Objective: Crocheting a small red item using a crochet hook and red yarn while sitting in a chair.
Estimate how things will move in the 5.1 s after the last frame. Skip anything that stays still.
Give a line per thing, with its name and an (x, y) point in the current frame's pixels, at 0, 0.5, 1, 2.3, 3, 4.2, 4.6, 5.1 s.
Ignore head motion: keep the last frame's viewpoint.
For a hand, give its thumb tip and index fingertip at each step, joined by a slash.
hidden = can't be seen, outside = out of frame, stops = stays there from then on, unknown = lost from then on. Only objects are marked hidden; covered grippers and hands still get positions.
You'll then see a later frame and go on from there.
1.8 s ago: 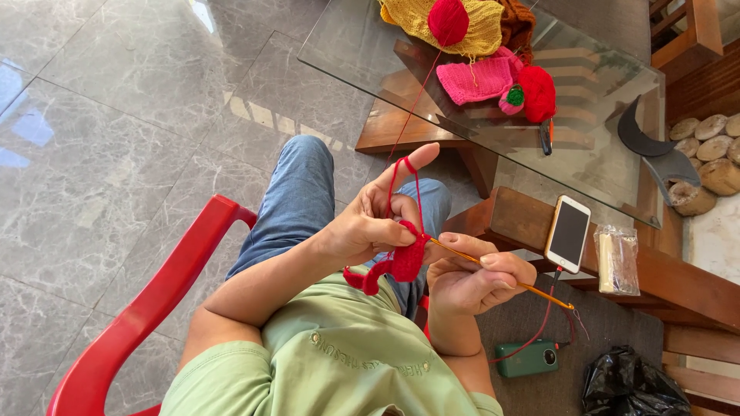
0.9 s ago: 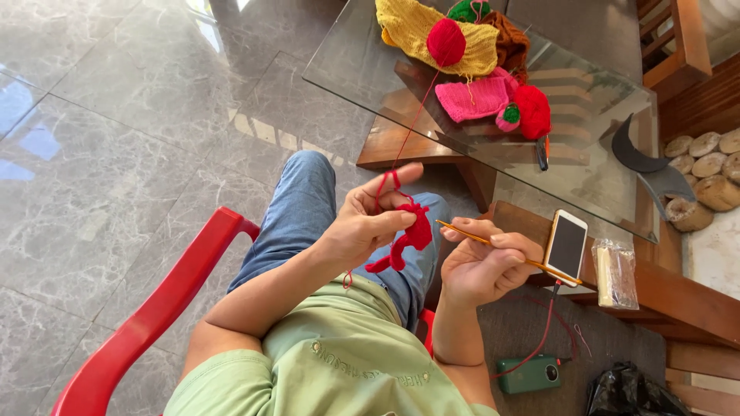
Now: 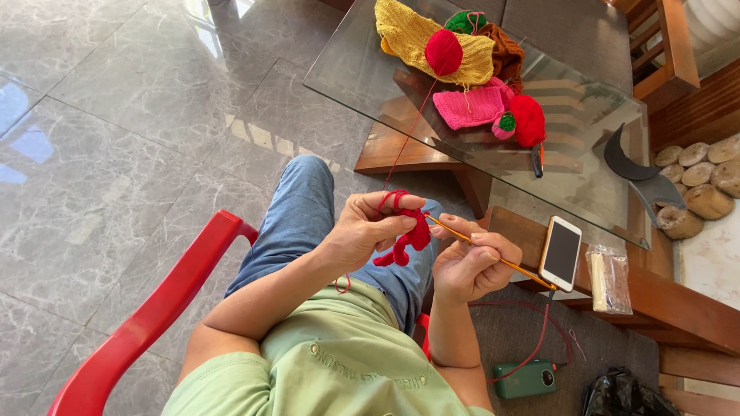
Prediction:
orange crochet hook: (490, 251) (491, 254) (488, 252) (478, 250) (470, 250) (399, 148) (392, 125) (417, 155)
small red crochet piece: (412, 233) (408, 230) (409, 234) (402, 230) (401, 229) (371, 160) (369, 138) (396, 159)
left hand: (414, 226)/(418, 201) (416, 222)/(418, 199) (418, 225)/(419, 202) (414, 230)/(416, 202) (415, 229)/(415, 204) (334, 158)/(328, 172) (362, 135)/(335, 101) (385, 145)/(377, 120)
right hand: (497, 256)/(480, 243) (499, 260)/(483, 246) (492, 253)/(477, 242) (483, 255)/(466, 241) (468, 250)/(454, 237) (403, 143)/(395, 148) (394, 120)/(387, 128) (430, 151)/(420, 153)

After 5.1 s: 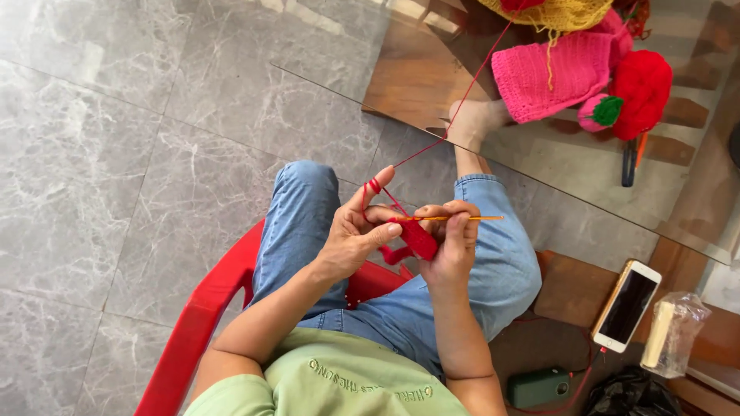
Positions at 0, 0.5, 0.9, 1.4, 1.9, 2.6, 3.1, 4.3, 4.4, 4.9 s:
orange crochet hook: (449, 218) (455, 224) (447, 255) (466, 259) (447, 244) (441, 241) (463, 238) (454, 225) stops
small red crochet piece: (416, 239) (408, 242) (410, 238) (416, 242) (422, 243) (419, 240) (415, 239) (419, 238) (420, 238) (431, 253)
left hand: (401, 232)/(389, 170) (392, 229)/(381, 174) (390, 221)/(383, 180) (405, 234)/(394, 175) (421, 241)/(415, 192) (422, 236)/(409, 175) (410, 230)/(401, 175) (421, 232)/(414, 190) (426, 234)/(418, 189) (394, 228)/(395, 214)
right hand: (469, 217)/(452, 212) (470, 224)/(454, 221) (437, 244)/(423, 233) (469, 261)/(453, 247) (447, 240)/(441, 235) (437, 243)/(429, 227) (470, 241)/(452, 231) (467, 224)/(449, 224) (463, 220)/(445, 221) (468, 215)/(454, 224)

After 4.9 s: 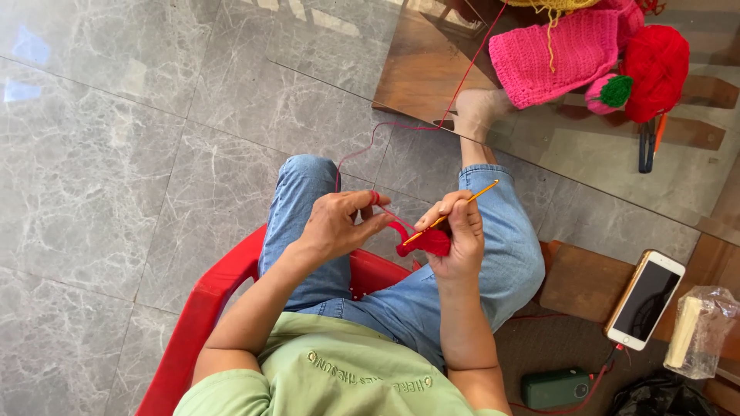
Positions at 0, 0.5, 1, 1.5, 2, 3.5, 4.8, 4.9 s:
orange crochet hook: (450, 213) (462, 211) (447, 229) (447, 217) (467, 220) (434, 399) outside outside
small red crochet piece: (425, 240) (433, 234) (423, 227) (422, 230) (414, 234) (357, 413) outside (363, 415)
left hand: (389, 217)/(390, 203) (426, 239)/(420, 177) (418, 226)/(406, 170) (417, 228)/(412, 182) (402, 222)/(400, 185) (346, 397)/(361, 364) outside/(374, 360) outside/(378, 357)
right hand: (463, 202)/(449, 211) (477, 205)/(459, 209) (445, 233)/(438, 216) (460, 218)/(440, 209) (480, 220)/(460, 214) (453, 411)/(430, 392) outside outside/(420, 405)

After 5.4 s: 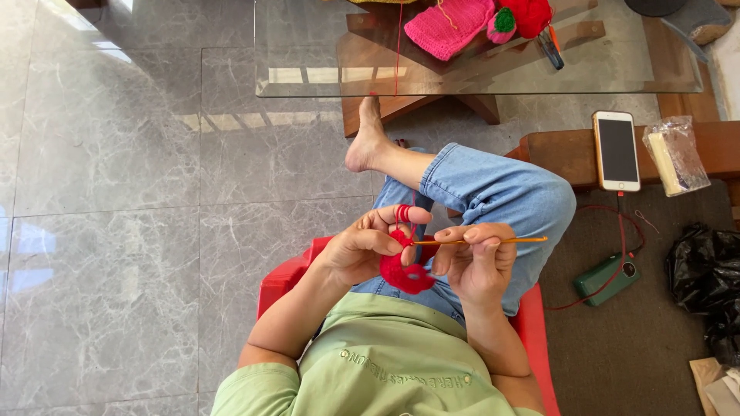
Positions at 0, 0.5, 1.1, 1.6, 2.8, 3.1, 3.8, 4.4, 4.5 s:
orange crochet hook: (479, 242) (468, 228) (485, 238) (489, 230) (545, 236) (555, 239) (606, 259) (615, 254) (620, 255)
small red crochet piece: (401, 269) (431, 246) (451, 260) (460, 253) (509, 261) (522, 258) (581, 273) (586, 271) (589, 273)
left hand: (397, 250)/(426, 212) (434, 246)/(420, 199) (404, 268)/(406, 227) (411, 288)/(400, 254) (382, 223)/(389, 198) (334, 185)/(320, 147) (502, 233)/(510, 194) (559, 210)/(532, 210) (551, 226)/(510, 228)
right hand: (497, 240)/(474, 240) (484, 227)/(462, 225) (500, 228)/(480, 235) (508, 222)/(487, 228) (569, 228)/(541, 231) (568, 233)/(534, 242) (624, 257)/(581, 264) (636, 249)/(591, 258) (641, 249)/(599, 259)

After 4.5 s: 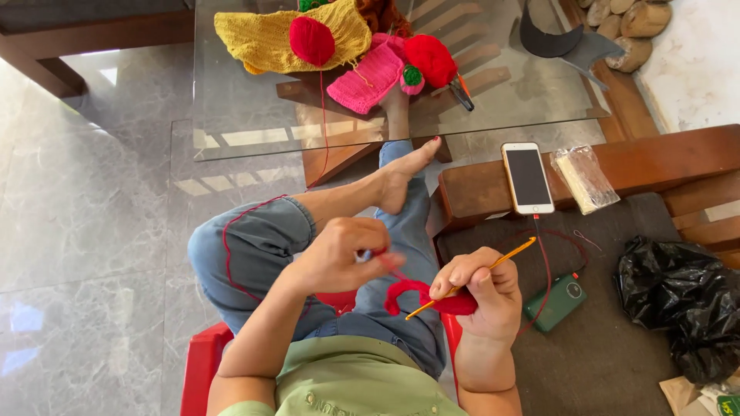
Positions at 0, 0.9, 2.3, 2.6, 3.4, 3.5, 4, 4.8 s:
orange crochet hook: (471, 278) (432, 262) (455, 234) (452, 244) (411, 267) (415, 263) (455, 272) (444, 247)
small red crochet piece: (446, 299) (418, 248) (405, 265) (401, 265) (384, 256) (385, 258) (394, 272) (420, 276)
left hand: (403, 258)/(371, 263) (425, 255)/(399, 188) (390, 259)/(387, 210) (386, 258)/(383, 211) (389, 251)/(376, 199) (387, 255)/(378, 204) (381, 250)/(380, 220) (370, 257)/(367, 267)
right hand: (482, 272)/(458, 284) (417, 262)/(418, 247) (472, 233)/(453, 234) (463, 241)/(446, 242) (399, 279)/(402, 254) (410, 278)/(405, 252) (463, 265)/(447, 262) (463, 243)/(439, 247)

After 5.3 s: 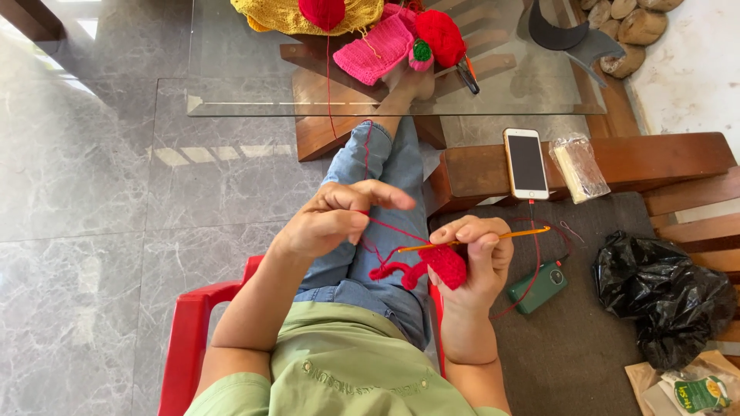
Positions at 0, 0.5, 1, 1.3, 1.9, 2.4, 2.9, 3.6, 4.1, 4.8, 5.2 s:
orange crochet hook: (473, 239) (433, 238) (462, 243) (476, 254) (473, 226) (429, 235) (438, 236) (455, 262) (451, 268) (527, 276) (488, 236)
small red crochet piece: (439, 265) (417, 229) (404, 237) (405, 238) (390, 245) (402, 208) (399, 233) (379, 231) (384, 232) (383, 236) (385, 214)
left hand: (368, 219)/(359, 244) (426, 229)/(408, 168) (414, 228)/(405, 171) (407, 227)/(403, 176) (398, 230)/(403, 194) (418, 219)/(402, 167) (407, 221)/(399, 177) (395, 215)/(388, 194) (401, 213)/(381, 201) (394, 221)/(371, 209) (387, 196)/(373, 181)
right hand: (497, 238)/(468, 239) (424, 233)/(428, 229) (474, 256)/(454, 238) (485, 265)/(463, 246) (494, 228)/(466, 227) (411, 231)/(415, 214) (436, 250)/(423, 224) (454, 274)/(444, 251) (448, 281)/(443, 257) (537, 298)/(519, 269) (493, 244)/(468, 232)

